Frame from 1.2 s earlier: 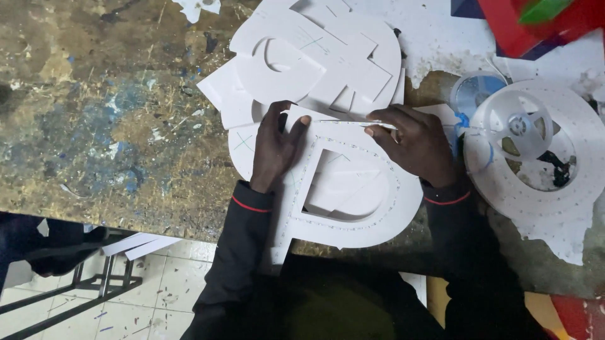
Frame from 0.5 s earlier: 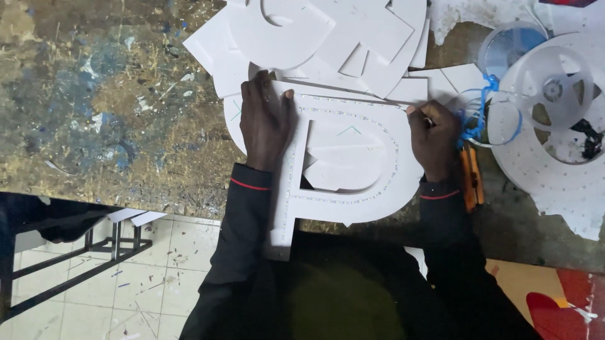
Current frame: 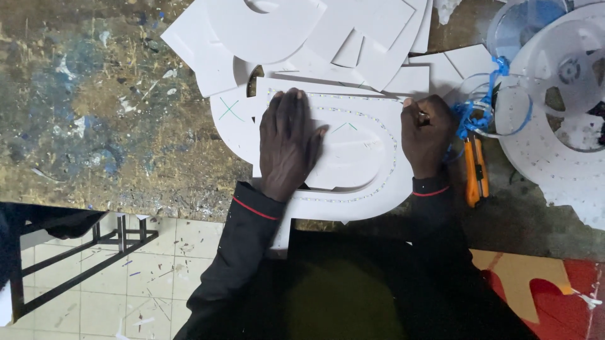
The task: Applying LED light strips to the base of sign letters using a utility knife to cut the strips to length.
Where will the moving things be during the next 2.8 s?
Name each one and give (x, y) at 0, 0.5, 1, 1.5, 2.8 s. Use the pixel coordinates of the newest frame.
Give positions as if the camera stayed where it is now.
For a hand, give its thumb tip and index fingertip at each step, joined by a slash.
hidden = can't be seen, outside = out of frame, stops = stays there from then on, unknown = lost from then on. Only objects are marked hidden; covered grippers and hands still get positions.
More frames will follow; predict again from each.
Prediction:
left hand: (327, 127)/(304, 94) (344, 133)/(323, 93) (391, 146)/(373, 103) (397, 139)/(384, 100) (399, 146)/(396, 109)
right hand: (414, 100)/(410, 114) (411, 104)/(412, 120) (408, 107)/(414, 128) (407, 107)/(414, 128) (410, 126)/(400, 116)

